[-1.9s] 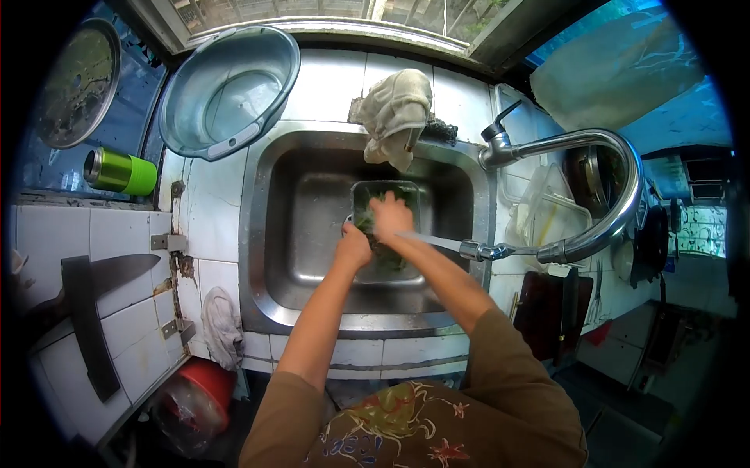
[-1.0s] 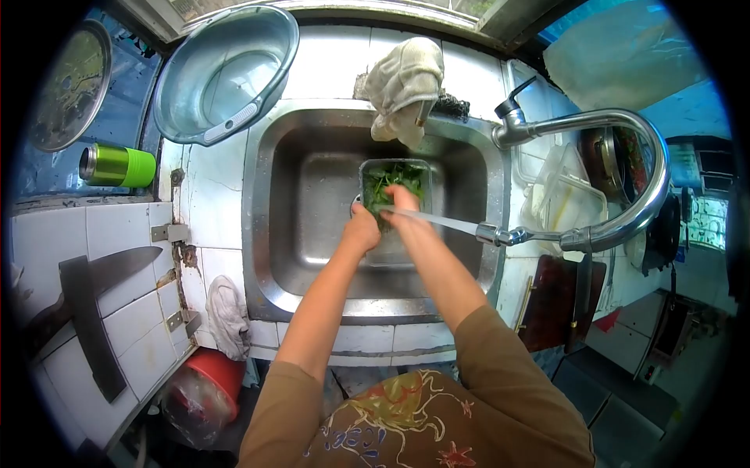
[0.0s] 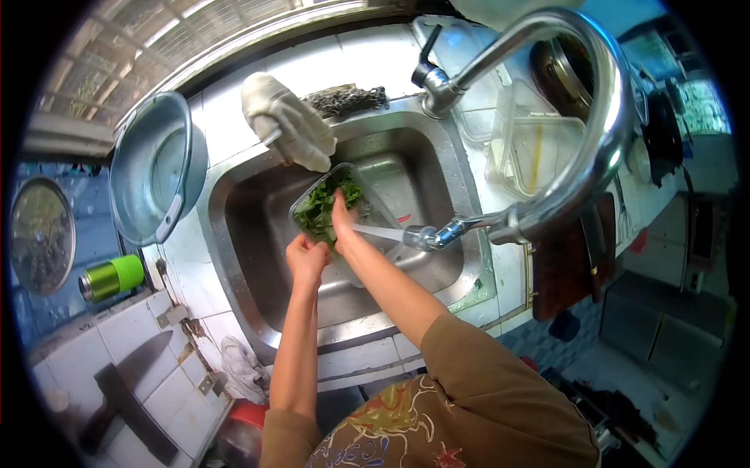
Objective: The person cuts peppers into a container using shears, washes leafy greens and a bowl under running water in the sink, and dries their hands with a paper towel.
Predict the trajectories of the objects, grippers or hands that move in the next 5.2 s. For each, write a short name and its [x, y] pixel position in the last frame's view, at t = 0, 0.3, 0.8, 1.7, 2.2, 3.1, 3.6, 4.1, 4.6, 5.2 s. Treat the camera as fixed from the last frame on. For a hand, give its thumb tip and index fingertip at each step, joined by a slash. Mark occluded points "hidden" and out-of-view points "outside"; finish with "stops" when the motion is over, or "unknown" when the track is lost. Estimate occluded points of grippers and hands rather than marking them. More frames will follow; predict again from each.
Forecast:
clear plastic tub for greens: [346, 222] [321, 216] [303, 237] [266, 254] [247, 256] [345, 236] [361, 233] [364, 224] [377, 222] [363, 226]
bunch of leafy greens: [325, 207] [301, 214] [277, 228] [248, 240] [237, 225] [332, 235] [335, 228] [353, 225] [362, 229] [337, 251]
left hand: [322, 246]/[313, 249] [310, 256]/[303, 262] [310, 284]/[306, 292] [298, 310]/[291, 312] [292, 325]/[284, 325] [336, 281]/[331, 276] [345, 276]/[338, 278] [344, 269]/[340, 264] [356, 270]/[350, 267] [349, 272]/[343, 270]
right hand: [340, 190]/[350, 197] [315, 194]/[325, 196] [292, 217]/[287, 214] [269, 237]/[249, 235] [255, 252]/[233, 256] [361, 228]/[357, 212] [348, 244]/[325, 236] [387, 231]/[388, 210] [341, 232]/[318, 206] [376, 246]/[358, 231]

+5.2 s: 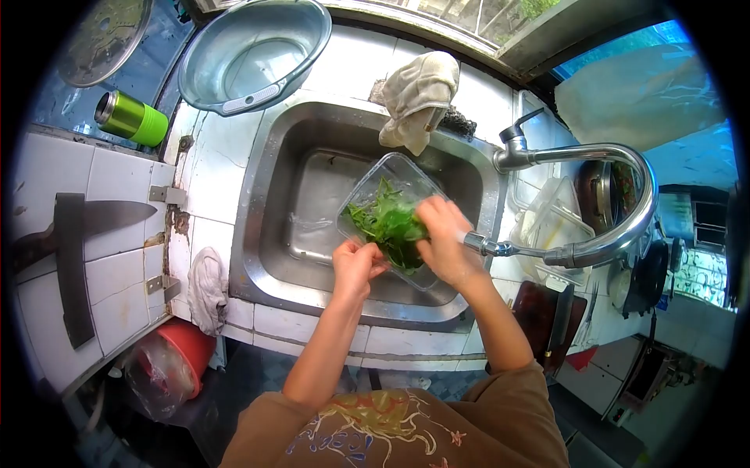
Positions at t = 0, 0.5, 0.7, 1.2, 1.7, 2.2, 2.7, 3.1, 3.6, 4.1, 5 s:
bunch of leafy greens: [389, 223] [382, 219] [378, 218] [380, 212] [375, 212] [382, 211] [384, 212] [387, 219] [391, 222] [399, 224] [420, 272]
left hand: [377, 249]/[373, 244] [375, 253]/[371, 250] [374, 252]/[370, 247] [372, 243]/[370, 238] [377, 242]/[373, 238] [376, 234]/[376, 230] [368, 235]/[359, 234] [399, 200]/[405, 200] [402, 222]/[404, 208] [392, 226]/[398, 214] [397, 244]/[402, 233]
right hand: [428, 236]/[426, 215] [404, 241]/[393, 212] [402, 235]/[390, 211] [404, 228]/[406, 201] [395, 233]/[394, 210] [401, 217]/[410, 203] [404, 222]/[411, 204] [427, 205]/[419, 204] [418, 266]/[417, 261] [419, 273]/[421, 267] [425, 297]/[433, 277]

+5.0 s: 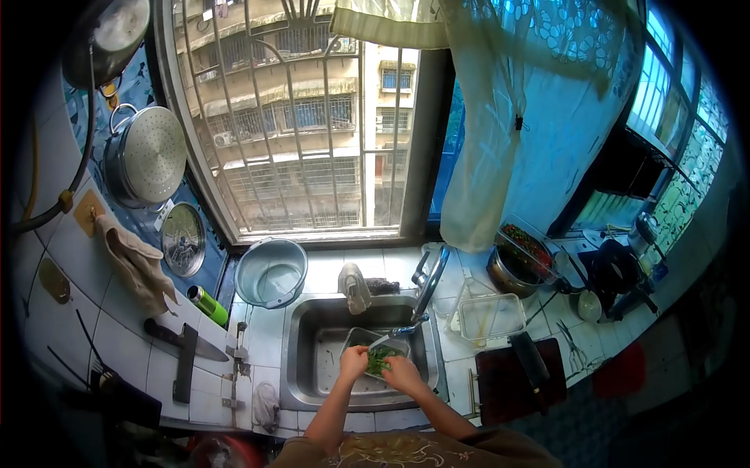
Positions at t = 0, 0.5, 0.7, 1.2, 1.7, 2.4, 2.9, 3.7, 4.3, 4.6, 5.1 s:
bunch of leafy greens: [377, 359] [374, 361] [375, 361] [372, 355] [365, 351] [373, 355] [379, 351] [365, 349] [371, 355] [368, 353] [378, 348]
left hand: [365, 352]/[367, 348] [354, 358]/[347, 345] [346, 348]/[340, 331] [349, 350]/[346, 331] stops
right hand: [384, 371]/[387, 361] [381, 370]/[384, 361] [383, 355]/[390, 346] [363, 356]/[366, 346] [368, 351]/[370, 343] [358, 352]/[361, 343] [364, 358]/[360, 352] [362, 349]/[366, 344] [372, 364]/[367, 352] [370, 354]/[368, 349] [364, 363]/[355, 354]

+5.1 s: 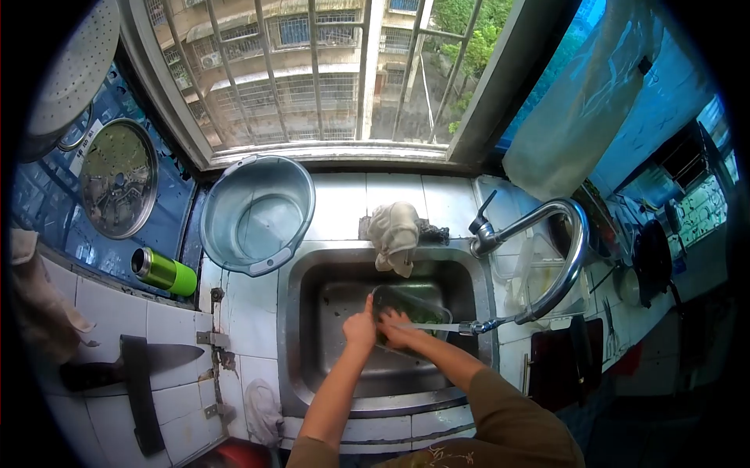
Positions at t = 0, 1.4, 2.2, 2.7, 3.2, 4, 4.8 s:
right hand: [391, 339]/[378, 326] [400, 337]/[391, 333] [385, 325]/[380, 312] [421, 340]/[424, 315] [402, 325]/[400, 310] [400, 340]/[389, 333] [392, 330]/[384, 317]

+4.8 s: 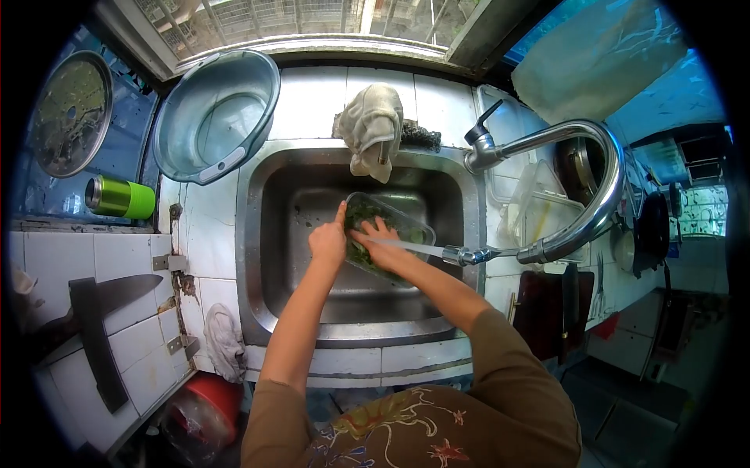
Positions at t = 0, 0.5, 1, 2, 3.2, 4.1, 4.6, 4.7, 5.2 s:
clear plastic tub for greens: [388, 235] [388, 238] [387, 236] [390, 241] [377, 279] [498, 281] [519, 257] [525, 254] [535, 257]
bunch of leafy greens: [380, 234] [373, 243] [379, 235] [393, 243] [381, 282] [503, 286] [524, 261] [531, 257] [537, 260]
black faucet lever: [487, 116] [487, 116] [487, 116] [497, 102] [500, 121] stops
left hand: [335, 231]/[343, 201] [335, 232]/[343, 202] [336, 234]/[341, 205] [358, 224]/[361, 218] [312, 280]/[306, 274] [452, 309]/[445, 304] [497, 304]/[486, 301] [508, 302]/[495, 300] [526, 313]/[509, 308]
right hand: [366, 246]/[358, 230] [384, 241]/[373, 231] [382, 261]/[374, 247] [477, 118]/[484, 102] [442, 301]/[448, 293] [554, 288]/[555, 282] [567, 249]/[565, 242] [571, 245]/[569, 237] [577, 237]/[579, 229]

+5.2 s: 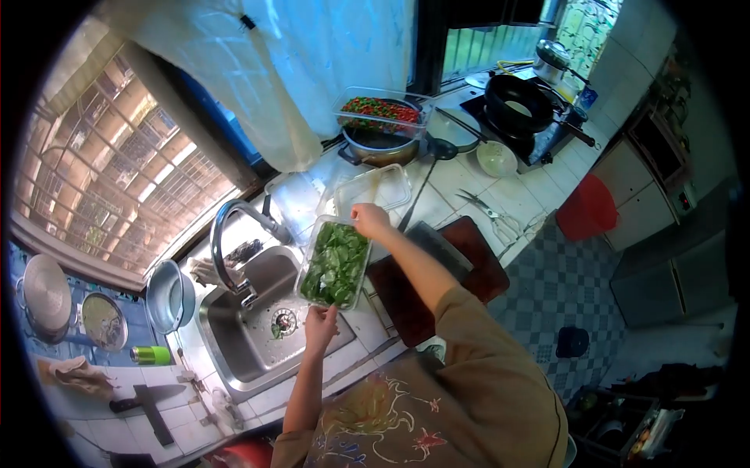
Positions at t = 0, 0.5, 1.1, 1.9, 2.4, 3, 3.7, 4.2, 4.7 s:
white floral bowl: [496, 159] [496, 159] [496, 159] [496, 159] [494, 160] [482, 225] [316, 399] [219, 345] [251, 324]
left hand: [336, 307]/[328, 311] [306, 357]/[292, 346] [320, 373]/[316, 367] [392, 328]/[383, 327] [416, 341]/[407, 341] [435, 341]/[428, 331] [323, 418]/[308, 402] [235, 360]/[209, 350] [252, 341]/[247, 334]
right hand: [357, 223]/[355, 217] [401, 275]/[404, 277] [480, 283]/[480, 279] [502, 176]/[498, 182] [498, 172]/[492, 175] [505, 231]/[496, 231] [333, 379]/[339, 376] [278, 227]/[278, 225] [258, 195]/[257, 201]

